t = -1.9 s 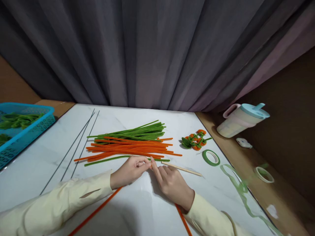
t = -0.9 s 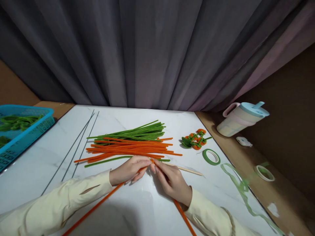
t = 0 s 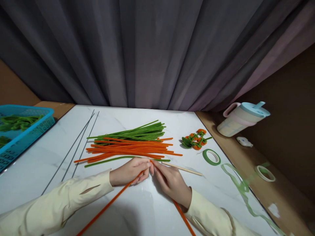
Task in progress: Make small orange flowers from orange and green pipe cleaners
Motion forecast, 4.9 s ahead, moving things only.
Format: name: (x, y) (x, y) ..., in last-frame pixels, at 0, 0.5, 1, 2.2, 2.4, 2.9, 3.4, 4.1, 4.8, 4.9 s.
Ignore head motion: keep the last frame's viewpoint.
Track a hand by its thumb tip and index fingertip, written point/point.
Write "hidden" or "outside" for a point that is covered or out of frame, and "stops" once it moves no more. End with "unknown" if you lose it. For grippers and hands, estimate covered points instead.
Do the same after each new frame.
long joined orange pipe cleaner: (151, 162) (152, 162) (153, 161) (153, 166) (152, 167) (148, 173) (147, 175) (146, 177) (150, 183) (150, 181)
wooden stick: (183, 169) (183, 169) (183, 169) (183, 169) (183, 169) (183, 169) (183, 169) (183, 169) (183, 169) (179, 163)
left hand: (152, 162)/(150, 172) (154, 163)/(151, 174) (152, 164)/(150, 174) (140, 174)/(155, 165) (137, 175)/(153, 168) (131, 178)/(143, 177) (131, 178)/(143, 177) (134, 174)/(135, 182) (142, 184)/(148, 185) (143, 183)/(148, 185)
right hand: (158, 171)/(150, 162) (157, 170)/(152, 170) (158, 170)/(153, 163) (156, 173)/(155, 179) (155, 173)/(154, 178) (153, 177)/(151, 178) (152, 178)/(146, 171) (149, 179)/(148, 179) (181, 167)/(182, 169) (180, 166)/(180, 170)

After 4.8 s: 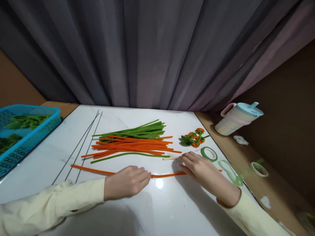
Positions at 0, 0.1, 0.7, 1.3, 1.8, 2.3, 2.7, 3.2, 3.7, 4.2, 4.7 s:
long joined orange pipe cleaner: (152, 176) (152, 175) (153, 174) (152, 175) (152, 175) (152, 175) (152, 179) (152, 179) (151, 178) (153, 184) (154, 177)
wooden stick: (179, 158) (179, 156) (183, 149) (159, 156) (151, 156) (153, 158) (148, 157) (151, 160) (153, 159) (154, 159) (163, 150)
left hand: (145, 177)/(150, 179) (146, 177)/(150, 179) (149, 178)/(154, 172) (152, 177)/(148, 182) (151, 177)/(149, 179) (150, 177)/(150, 178) (151, 178)/(148, 181) (150, 179)/(148, 181) (151, 179)/(148, 181) (153, 185)/(150, 183) (150, 177)/(150, 181)
right hand: (180, 162)/(181, 165) (179, 162)/(180, 166) (184, 149)/(183, 153) (165, 154)/(166, 166) (159, 159)/(160, 169) (158, 161)/(158, 171) (162, 160)/(162, 171) (159, 165)/(158, 174) unknown

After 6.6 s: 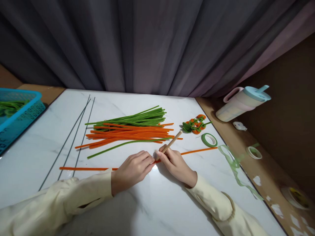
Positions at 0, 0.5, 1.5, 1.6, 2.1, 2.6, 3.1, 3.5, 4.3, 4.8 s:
wooden stick: (168, 146) (167, 148) (170, 157) (170, 157) (168, 155) (179, 150) (171, 155) (166, 154) (167, 150) (170, 148)
right hand: (158, 152)/(159, 158) (157, 154)/(157, 160) (159, 159)/(157, 163) (159, 159)/(157, 163) (159, 158)/(157, 162) (164, 153)/(163, 160) (159, 157)/(158, 162) (157, 156)/(158, 163) (157, 155)/(157, 160) (159, 152)/(158, 158)

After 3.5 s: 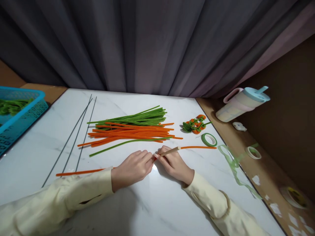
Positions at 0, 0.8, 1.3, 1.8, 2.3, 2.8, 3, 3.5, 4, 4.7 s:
long joined orange pipe cleaner: (154, 160) (153, 160) (153, 160) (152, 162) (152, 162) (152, 162) (153, 162) (153, 164) (155, 168) (154, 164)
wooden stick: (167, 153) (168, 149) (170, 147) (163, 154) (167, 151) (165, 153) (182, 144) (170, 162) (167, 158) (172, 152)
left hand: (153, 162)/(150, 164) (151, 160)/(149, 165) (151, 161)/(150, 163) (151, 162)/(149, 164) (151, 163)/(150, 164) (151, 163)/(149, 164) (154, 162)/(151, 159) (151, 158)/(149, 164) (154, 168)/(148, 173) (152, 165)/(149, 168)
right hand: (158, 155)/(159, 162) (158, 153)/(158, 159) (160, 150)/(158, 157) (155, 157)/(155, 163) (157, 155)/(156, 162) (155, 156)/(154, 163) (165, 144)/(163, 154) (160, 151)/(157, 152) (161, 149)/(159, 150) (159, 156)/(157, 166)

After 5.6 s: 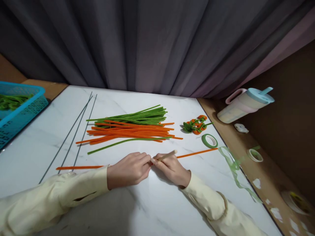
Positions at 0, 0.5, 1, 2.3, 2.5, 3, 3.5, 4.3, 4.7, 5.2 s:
long joined orange pipe cleaner: (152, 163) (152, 164) (152, 163) (152, 165) (152, 165) (151, 165) (156, 163) (155, 161) (156, 157) (155, 161)
wooden stick: (164, 157) (168, 152) (168, 147) (166, 158) (168, 152) (165, 160) (175, 140) (180, 139) (184, 137) (182, 139)
left hand: (150, 165)/(147, 169) (150, 166)/(147, 169) (150, 166)/(148, 167) (147, 167)/(145, 169) (148, 167)/(146, 168) (148, 167)/(145, 170) (151, 168)/(150, 166) (148, 167)/(159, 163) (140, 160)/(155, 156) (152, 160)/(151, 162)
right hand: (154, 159)/(154, 168) (156, 156)/(154, 166) (156, 154)/(155, 164) (154, 161)/(154, 169) (156, 157)/(155, 167) (153, 163)/(153, 170) (162, 144)/(161, 156) (164, 141)/(164, 153) (170, 137)/(168, 148) (168, 140)/(168, 153)

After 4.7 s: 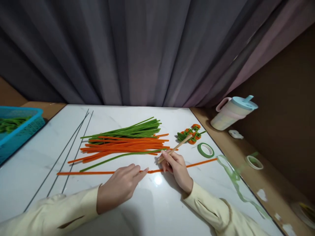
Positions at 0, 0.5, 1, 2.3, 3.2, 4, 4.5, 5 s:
wooden stick: (175, 148) (174, 150) (174, 165) (166, 154) (162, 152) (166, 157) (162, 170) (166, 154)
left hand: (133, 176)/(149, 170) (145, 175)/(144, 178) (140, 171)/(141, 173) (149, 173)/(151, 173) (147, 175)/(146, 178) stops
right hand: (162, 149)/(161, 161) (160, 152)/(162, 166) (158, 160)/(154, 165) (155, 159)/(160, 173) (151, 157)/(154, 170) (153, 161)/(159, 176) (150, 170)/(152, 181) (153, 159)/(154, 171)

